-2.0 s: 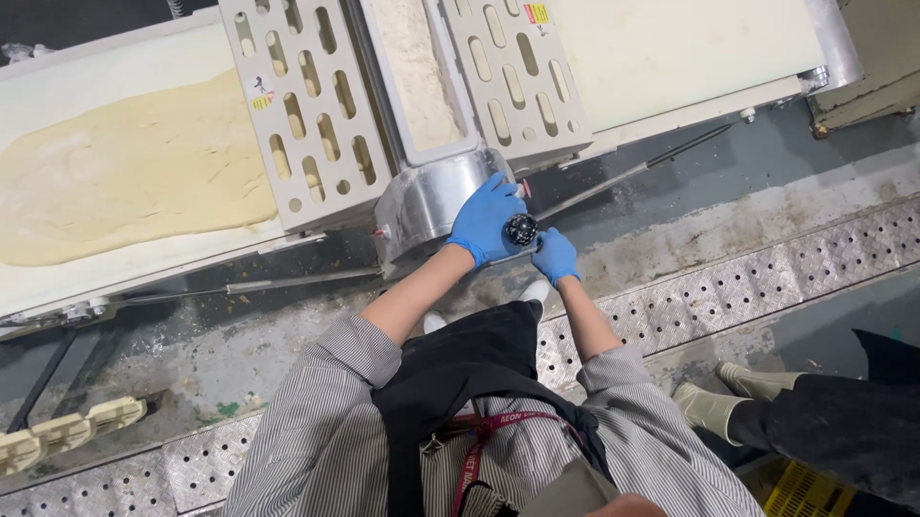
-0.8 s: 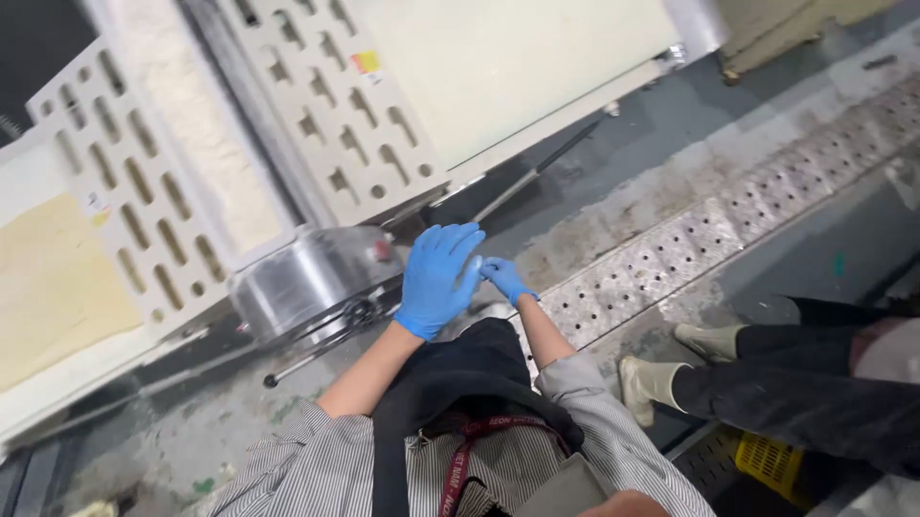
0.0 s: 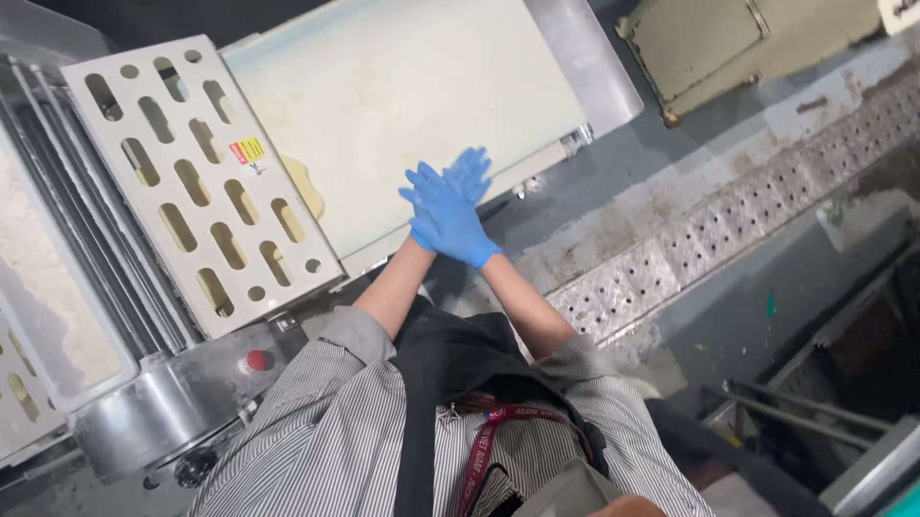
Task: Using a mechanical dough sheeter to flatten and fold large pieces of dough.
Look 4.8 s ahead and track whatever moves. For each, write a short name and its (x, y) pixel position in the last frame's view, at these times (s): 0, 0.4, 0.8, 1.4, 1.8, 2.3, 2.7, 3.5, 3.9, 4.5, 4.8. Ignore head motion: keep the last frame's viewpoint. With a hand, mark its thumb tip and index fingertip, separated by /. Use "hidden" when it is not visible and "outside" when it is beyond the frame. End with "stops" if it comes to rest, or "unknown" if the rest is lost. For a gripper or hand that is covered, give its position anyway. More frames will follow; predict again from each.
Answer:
pale yellow dough sheet: (180, 230) (180, 230) (180, 230) (180, 230) (382, 120) (371, 144) (389, 130) (437, 103) (441, 112) (434, 124) (395, 77)
direction control bar with small black ball ends: (261, 405) (261, 405) (261, 405) (261, 405) (262, 414) (241, 401) stops
left hand: (402, 153)/(448, 136) (396, 162)/(384, 151) (409, 200)/(380, 188) (310, 387)/(323, 376) (285, 369)/(309, 361) (312, 253)/(305, 260) (301, 169)/(298, 171) (447, 83)/(439, 61) (444, 77)/(442, 64) (443, 116)/(459, 88) (358, 30)/(353, 19)
right hand: (418, 215)/(410, 181) (479, 136)/(487, 99) (519, 85)/(543, 69) (535, 78)/(557, 74) (502, 62)/(513, 50) (453, 120)/(465, 80) (465, 113)/(476, 76) (468, 131)/(474, 121) (488, 141)/(497, 140) (473, 147)/(482, 124) (420, 76)/(423, 52)

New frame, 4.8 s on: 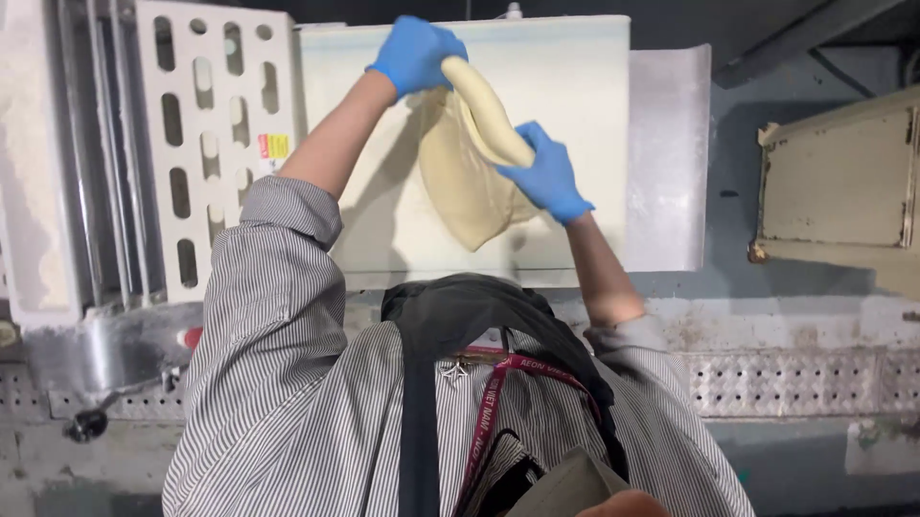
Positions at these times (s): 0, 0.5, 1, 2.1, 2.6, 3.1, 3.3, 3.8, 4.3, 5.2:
pale yellow dough sheet: (471, 158) (389, 160) (342, 156) stops
thickness lever with large black knob: (86, 425) (86, 425) (86, 425) (55, 354) (64, 345) (53, 365) (53, 373) (48, 387) (64, 365) (115, 339)
left hand: (457, 84)/(458, 71) (369, 232)/(367, 200) (342, 269)/(335, 248) (34, 341)/(49, 341) (39, 330)/(63, 337) (30, 348)/(52, 355) (28, 358)/(54, 358) (29, 365)/(51, 370) (28, 368)/(61, 355) (179, 356)/(164, 333)
right hand: (497, 168)/(512, 143) (447, 229)/(427, 212) (381, 137)/(373, 90) (71, 12)/(82, 14) (54, 53)/(51, 47) unknown

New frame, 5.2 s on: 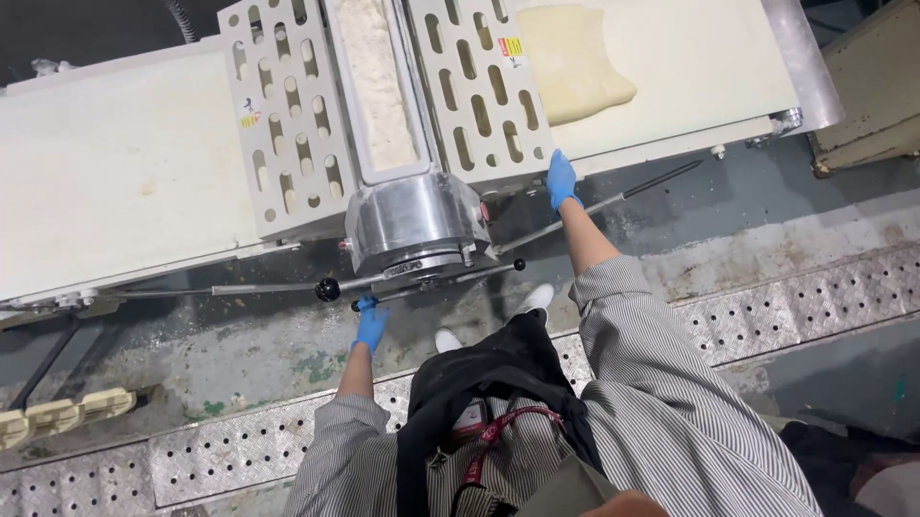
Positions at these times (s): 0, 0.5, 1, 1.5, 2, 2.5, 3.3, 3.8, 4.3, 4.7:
thickness lever with large black knob: (328, 290) (313, 285) (312, 291) (306, 283) (320, 268) (325, 275) (330, 276) (357, 272) stops
direction control bar with small black ball ends: (438, 283) (433, 293) (433, 293) (419, 287) (400, 289) (401, 294) (415, 289) (423, 283) stops
left hand: (389, 302)/(367, 286) (323, 260)/(325, 277) (310, 258)/(319, 279) (303, 256)/(316, 271) (297, 255)/(331, 244) (344, 245)/(371, 225) (365, 247)/(386, 230) (380, 236)/(397, 220) (393, 244)/(412, 224) (392, 243)/(412, 224)
right hand: (557, 148)/(552, 154) (554, 162)/(546, 172) (531, 193)/(545, 182) (482, 271)/(487, 274) (469, 299)/(470, 263) (469, 300)/(469, 262) (477, 291)/(476, 260) (485, 280)/(493, 272) (488, 277)/(486, 268) (485, 278)/(485, 271)

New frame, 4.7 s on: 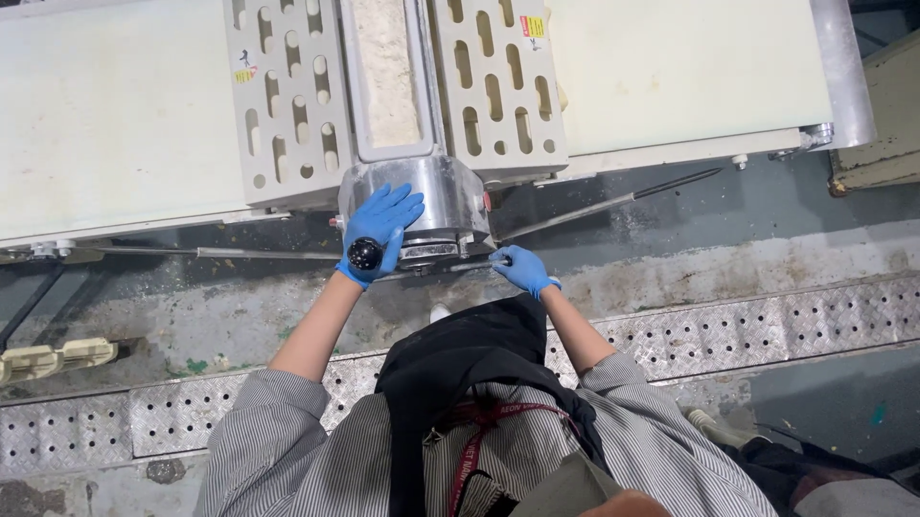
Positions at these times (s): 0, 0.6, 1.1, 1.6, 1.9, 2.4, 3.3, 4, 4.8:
thickness lever with large black knob: (365, 254) (367, 254) (371, 259) (378, 257) (378, 258) (377, 250) (387, 251) (393, 260) (404, 261)
left hand: (401, 226)/(423, 208) (402, 226)/(424, 210) (404, 226)/(423, 209) (414, 241)/(433, 221) (415, 248)/(439, 219) (419, 241)/(440, 221) (427, 230)/(445, 219) (429, 253)/(453, 229) (430, 244)/(463, 226)
right hand: (493, 267)/(493, 259) (493, 267)/(491, 261) (487, 275)/(491, 250) (479, 289)/(484, 248) (480, 289)/(484, 247) (481, 288)/(484, 247) (489, 277)/(490, 248) (496, 248)/(494, 241) (498, 259)/(496, 245)

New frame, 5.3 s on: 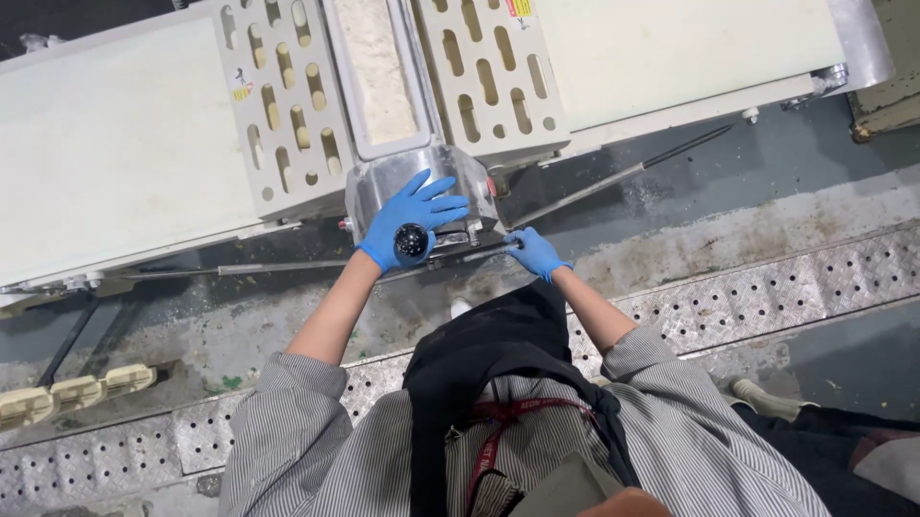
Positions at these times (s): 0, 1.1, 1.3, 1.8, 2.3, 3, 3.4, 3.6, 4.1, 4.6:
thickness lever with large black knob: (411, 241) (413, 247) (412, 253) (410, 260) (417, 247) (417, 244) (430, 240) (429, 242) (423, 243) (431, 229)
direction control bar with small black ball ends: (448, 258) (442, 268) (439, 272) (437, 276) (439, 268) (432, 271) (421, 272) (431, 272) (426, 273) (436, 261)
left hand: (428, 230)/(466, 213) (432, 236)/(458, 217) (444, 245)/(452, 218) (441, 251)/(453, 216) (446, 241)/(460, 216) (434, 247)/(464, 224) (448, 232)/(462, 225) (439, 245)/(457, 229) (443, 229)/(457, 223) (447, 223)/(467, 207)
right hand: (504, 252)/(505, 241) (492, 281)/(492, 237) (491, 282)/(490, 239) (494, 278)/(488, 238) (497, 279)/(494, 240) (493, 284)/(491, 244) (491, 276)/(499, 254) (490, 266)/(507, 264) (492, 262)/(497, 258) (502, 252)/(503, 250)

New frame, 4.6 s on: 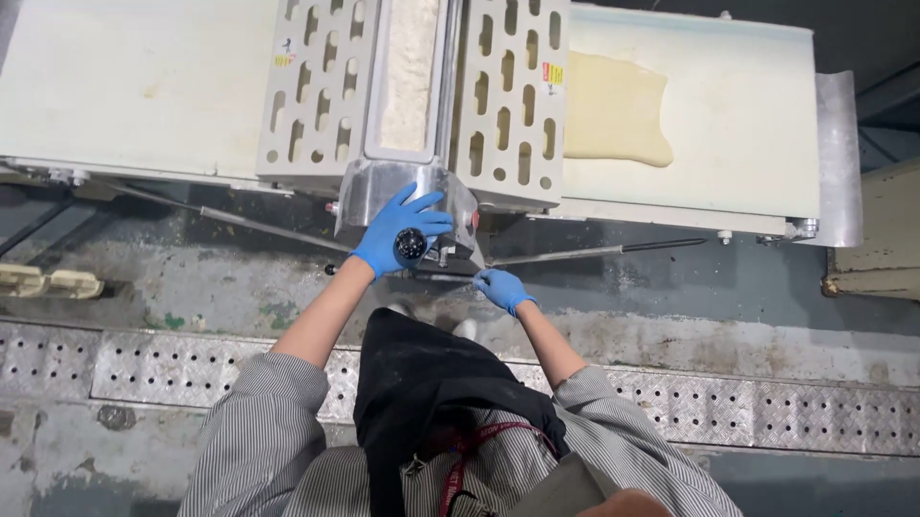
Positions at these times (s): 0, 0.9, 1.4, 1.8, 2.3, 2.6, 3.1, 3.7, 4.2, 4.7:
thickness lever with large black knob: (410, 244) (413, 241) (411, 239) (412, 240) (423, 246) (413, 254) (402, 262) (412, 255) (419, 252) (420, 251)
direction control bar with small black ball ends: (410, 274) (416, 277) (413, 275) (414, 276) (402, 275) (394, 281) stops
left hand: (426, 242)/(448, 233) (434, 240)/(448, 235) (429, 233)/(445, 231) (430, 233)/(445, 229) (443, 253)/(450, 236) (438, 256)/(447, 247) (432, 253)/(441, 243) stops
right hand: (473, 282)/(475, 281) (479, 284)/(476, 277) (480, 281)/(473, 271) (477, 289)/(476, 268) (465, 306)/(470, 265) (461, 304)/(465, 265) (463, 307)/(461, 267) (460, 309)/(463, 269) stops

